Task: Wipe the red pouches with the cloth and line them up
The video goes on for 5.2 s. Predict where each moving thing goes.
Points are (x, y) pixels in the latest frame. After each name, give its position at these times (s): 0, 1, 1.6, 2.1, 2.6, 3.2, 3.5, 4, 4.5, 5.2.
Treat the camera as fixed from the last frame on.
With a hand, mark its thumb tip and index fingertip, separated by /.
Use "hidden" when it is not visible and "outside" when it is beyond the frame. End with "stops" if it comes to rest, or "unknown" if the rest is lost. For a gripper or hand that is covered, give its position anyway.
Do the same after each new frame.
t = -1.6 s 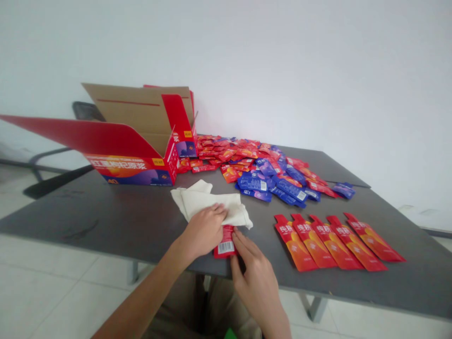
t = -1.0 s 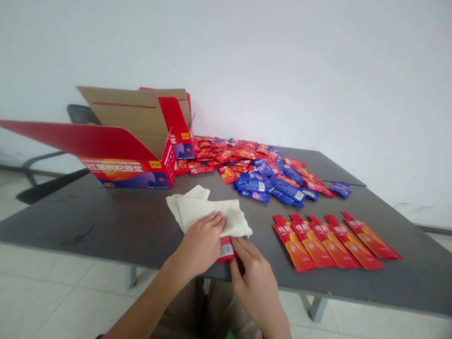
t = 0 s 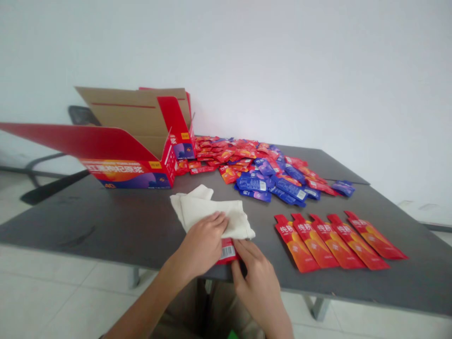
white cloth: (211, 212) (211, 213) (211, 226) (209, 230) (209, 233) (210, 219) (183, 205) (168, 213) stops
red pouch: (227, 244) (227, 245) (225, 239) (224, 238) (224, 239) (226, 248) (221, 243) (211, 234) (229, 235) (243, 243)
left hand: (217, 238)/(230, 220) (216, 238)/(231, 221) (216, 251)/(232, 230) (216, 257)/(234, 236) (213, 258)/(233, 237) (212, 242)/(228, 224) (184, 224)/(199, 210) (167, 236)/(187, 217) stops
right hand: (238, 260)/(227, 245) (239, 260)/(227, 245) (239, 260)/(228, 254) (239, 258)/(229, 253) (239, 260)/(229, 253) (239, 259)/(229, 247) (239, 262)/(232, 236) (217, 238)/(219, 218) (243, 228)/(238, 216) (253, 240)/(249, 225)

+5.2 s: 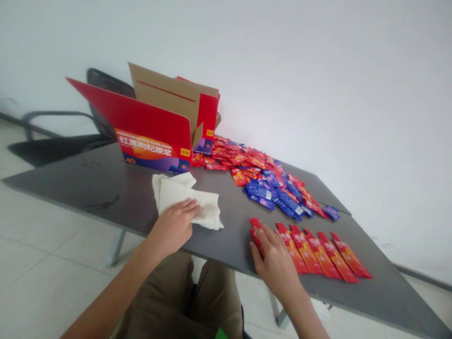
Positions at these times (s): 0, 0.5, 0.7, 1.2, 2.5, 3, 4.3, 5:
white cloth: (186, 200) (187, 199) (187, 201) (188, 203) (189, 203) (188, 203) (213, 209) (219, 210)
red pouch: (260, 238) (270, 240) (271, 238) (277, 253) stops
red pouch: hidden hidden hidden (249, 170) (232, 200) (237, 216) (233, 226) (235, 222)
left hand: (188, 220)/(202, 207) (187, 220)/(202, 206) (187, 221)/(201, 207) (186, 224)/(205, 209) (185, 224)/(204, 211) (182, 225)/(203, 211) (221, 225)/(233, 221) (224, 235)/(241, 228)
right hand: (259, 239)/(255, 226) (266, 239)/(260, 227) (265, 237)/(262, 227) (251, 171)/(246, 166) (244, 203)/(227, 200) (253, 214)/(241, 205) (228, 237)/(227, 228) (231, 238)/(229, 224)

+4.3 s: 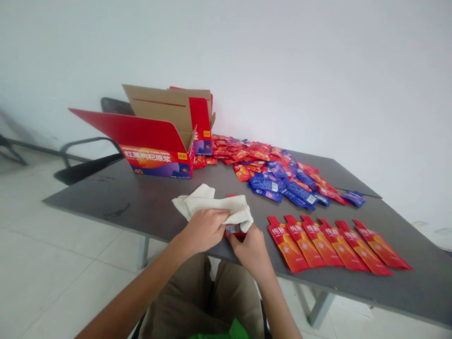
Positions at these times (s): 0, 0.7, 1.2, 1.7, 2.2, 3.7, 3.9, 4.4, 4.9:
white cloth: (213, 207) (219, 207) (223, 210) (222, 210) (222, 209) (223, 207) (225, 197) stops
left hand: (222, 221)/(235, 217) (227, 231)/(244, 223) (229, 231)/(248, 222) (228, 231)/(247, 220) (228, 230)/(247, 220) (228, 227)/(246, 216) (227, 216)/(242, 207) stops

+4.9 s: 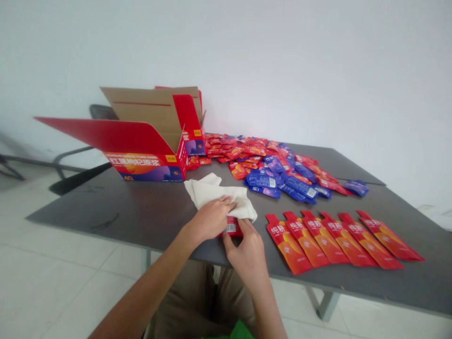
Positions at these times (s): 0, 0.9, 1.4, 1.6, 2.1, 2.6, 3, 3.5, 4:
white cloth: (219, 197) (219, 198) (220, 197) (219, 208) (217, 211) (217, 211) (219, 207) (218, 210) (217, 210)
left hand: (223, 217)/(238, 206) (223, 218)/(238, 208) (222, 218)/(238, 206) (223, 227)/(243, 215) stops

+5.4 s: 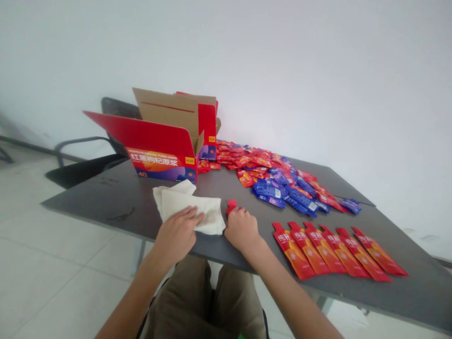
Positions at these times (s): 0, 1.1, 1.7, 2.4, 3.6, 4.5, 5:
white cloth: (189, 207) (211, 211) (220, 215) (221, 210) (231, 231) (232, 228) (231, 227)
red pouch: (234, 213) (237, 241) (241, 245) (243, 241) stops
left hand: (188, 228)/(205, 214) (216, 222)/(229, 209) (229, 239)/(241, 223) (229, 232)/(242, 219) (237, 253)/(254, 236) stops
right hand: (233, 221)/(234, 214) (236, 248)/(236, 230) (240, 259)/(244, 238) (243, 255)/(251, 236) (244, 258)/(246, 243) stops

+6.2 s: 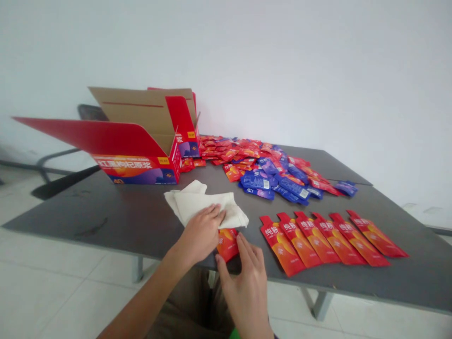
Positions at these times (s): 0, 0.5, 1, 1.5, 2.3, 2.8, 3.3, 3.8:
white cloth: (205, 206) (207, 210) (212, 217) (183, 201) (173, 203) (173, 203) (174, 204) (176, 207)
red pouch: (227, 239) (227, 241) (228, 242) (222, 233) (250, 235) (260, 233) stops
left hand: (215, 230)/(229, 215) (217, 235)/(232, 219) (219, 240)/(235, 223) (191, 218)/(204, 206) (179, 223)/(193, 208) stops
right hand: (226, 256)/(234, 237) (227, 255)/(232, 240) (228, 257)/(231, 243) (222, 251)/(227, 228) (249, 243)/(246, 227) (256, 246)/(253, 226) (239, 218)/(235, 202) (227, 175)/(230, 171)

